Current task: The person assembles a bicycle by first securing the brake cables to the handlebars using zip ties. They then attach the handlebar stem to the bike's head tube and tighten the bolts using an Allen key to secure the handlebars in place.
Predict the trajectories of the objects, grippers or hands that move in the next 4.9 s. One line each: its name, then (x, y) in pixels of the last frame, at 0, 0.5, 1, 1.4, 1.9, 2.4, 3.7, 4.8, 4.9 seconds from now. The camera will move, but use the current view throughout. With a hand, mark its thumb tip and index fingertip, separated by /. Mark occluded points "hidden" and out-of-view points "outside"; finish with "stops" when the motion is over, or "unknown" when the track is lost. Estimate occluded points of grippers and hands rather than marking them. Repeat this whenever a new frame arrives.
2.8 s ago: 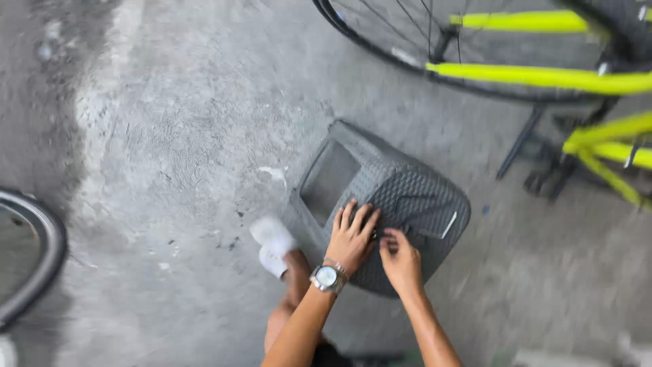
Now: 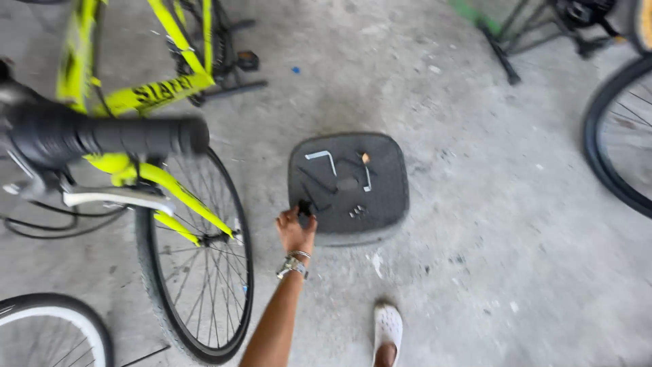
black handlebar with grips and brake levers: (41, 127) (41, 127) (41, 127) (50, 153) (115, 224) (139, 233) (159, 250) (196, 263) (198, 265)
black handlebar stem: hidden (54, 103) (54, 103) (54, 103) (54, 103) (54, 103) (34, 102) stops
small black stem faceplate: (305, 211) (330, 216) stops
left hand: (314, 221)/(299, 210) (324, 264)/(307, 242) outside outside/(4, 126) (99, 231)/(96, 220) (123, 243)/(113, 221) (122, 247)/(124, 231) (155, 263)/(161, 251) (154, 266)/(164, 250)

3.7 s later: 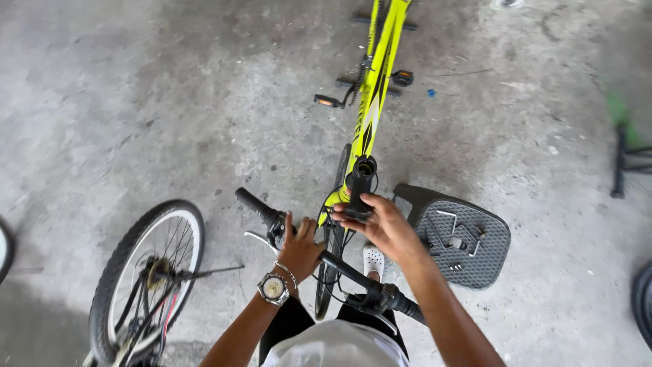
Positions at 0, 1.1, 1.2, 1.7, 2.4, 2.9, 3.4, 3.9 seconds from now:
black handlebar with grips and brake levers: (331, 260) (341, 269) (342, 270) (337, 277) (328, 273) stops
black handlebar stem: (361, 187) (353, 184) (353, 185) (353, 184) (358, 198) (354, 204) (364, 204) (362, 186)
left hand: (321, 260)/(323, 247) (324, 267)/(328, 259) (323, 270)/(329, 259) (329, 277)/(329, 259) (328, 204)/(335, 197) (338, 202)/(339, 177) (329, 175)/(338, 163) (345, 170)/(356, 158)
right hand: (361, 195)/(345, 195) (342, 194)/(347, 198) (342, 194)/(346, 197) (345, 193)/(345, 203) (367, 211)/(346, 210) (335, 222)/(351, 209) (364, 204)/(355, 202) (364, 189)/(353, 192)

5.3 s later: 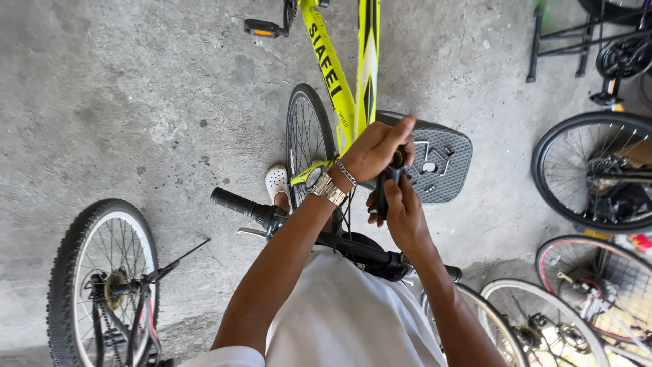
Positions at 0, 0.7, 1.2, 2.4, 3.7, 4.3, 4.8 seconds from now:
black handlebar stem: (388, 181) (396, 178) (395, 177) (460, 187) (457, 192) (459, 193) (461, 199)
black headset spacer rings: (376, 159) (376, 159) (376, 159) (401, 161) (374, 158) (337, 144) (369, 160)
left hand: (410, 121)/(410, 167) (412, 112)/(422, 164) (366, 165)/(377, 139) (409, 180)/(407, 145) (384, 168)/(371, 137) (341, 161)/(345, 133) (377, 178)/(378, 145)
right hand: (390, 179)/(375, 185) (400, 180)/(382, 184) (402, 181)/(384, 190) (469, 197)/(440, 185) (465, 201)/(438, 191) (467, 203)/(441, 193) (470, 207)/(443, 197)

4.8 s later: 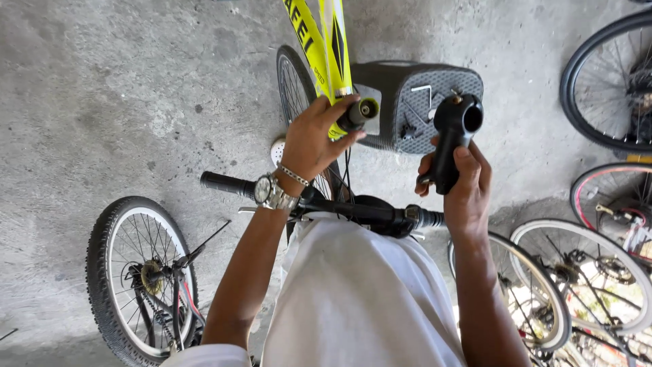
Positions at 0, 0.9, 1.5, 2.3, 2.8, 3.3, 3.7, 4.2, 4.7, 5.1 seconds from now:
black handlebar stem: (452, 141) (439, 144) (438, 148) (437, 162) (433, 160) (422, 155) (414, 148) (378, 126) (376, 122) (373, 123)
black headset spacer rings: (351, 115) (315, 136) (350, 115) hidden hidden (312, 129) (300, 124) (311, 133) (321, 134) (329, 135)
left hand: (362, 134)/(357, 97) (326, 113)/(321, 125) (364, 133)/(358, 102) (361, 124)/(345, 123) (336, 101)/(333, 121) (313, 105)/(347, 120) (309, 122)/(295, 113) (338, 130)/(332, 125) (343, 130)/(330, 105) (352, 132)/(338, 97)
right hand: (462, 148)/(433, 142) (447, 154)/(420, 149) (447, 157)/(419, 151) (446, 169)/(419, 158) (442, 170)/(415, 161) (430, 168)/(405, 159) (422, 160)/(398, 153) (383, 133)/(369, 134) (378, 127)/(367, 131) (376, 129)/(367, 134)

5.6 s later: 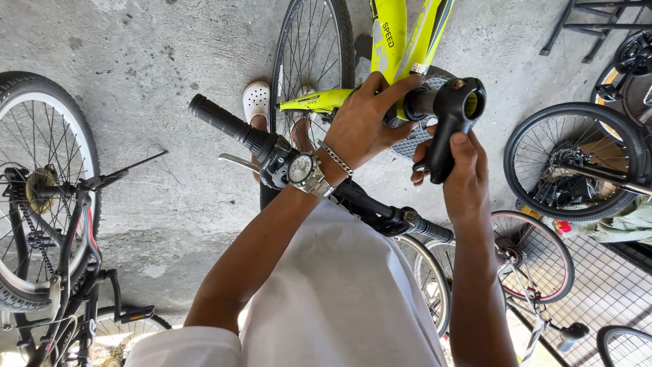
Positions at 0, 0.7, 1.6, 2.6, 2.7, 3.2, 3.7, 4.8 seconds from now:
black handlebar stem: (451, 126) (419, 123) (420, 122) (429, 123) (429, 122) (438, 124) (443, 124) (427, 122)
left hand: (409, 125)/(420, 78) (406, 121)/(417, 77) (399, 121)/(417, 75) (399, 119)/(409, 69) (399, 118)/(409, 73) (400, 117)/(413, 77) (407, 119)/(421, 79) (397, 119)/(411, 71)
right hand: (461, 135)/(431, 132) (430, 127)/(405, 139) (436, 127)/(410, 138) (442, 127)/(417, 136) (440, 127)/(417, 135) (447, 132)/(425, 134) (453, 131)/(428, 135) (435, 129)/(416, 136)

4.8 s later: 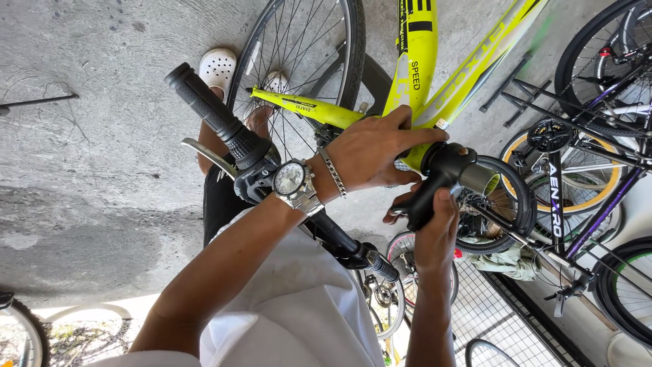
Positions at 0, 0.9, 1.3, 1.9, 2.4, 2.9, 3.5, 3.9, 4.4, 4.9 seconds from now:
black handlebar stem: (436, 183) (438, 182) (434, 183) (433, 187) (429, 190) (456, 202) (498, 220) (502, 220) (609, 279) (519, 250)
black headset spacer rings: hidden (379, 148) (356, 166) hidden hidden hidden (421, 181) (439, 176) (484, 198) (453, 176)
left hand: (413, 174)/(443, 134) (394, 165)/(421, 117) (377, 170)/(397, 135) (408, 174)/(431, 143) (415, 177)/(441, 139) (417, 179)/(440, 140) (425, 185)/(463, 141) (442, 177)/(454, 144) (486, 223)/(521, 175) (446, 189)/(480, 168)
right hand: (447, 196)/(416, 190) (440, 188)/(411, 191) (461, 200)/(439, 191) (451, 213)/(448, 181) (441, 204)/(434, 182) (449, 210)/(462, 188) (495, 228)/(520, 202) (502, 233)/(527, 201) (608, 297)/(630, 253) (527, 266)/(535, 230)

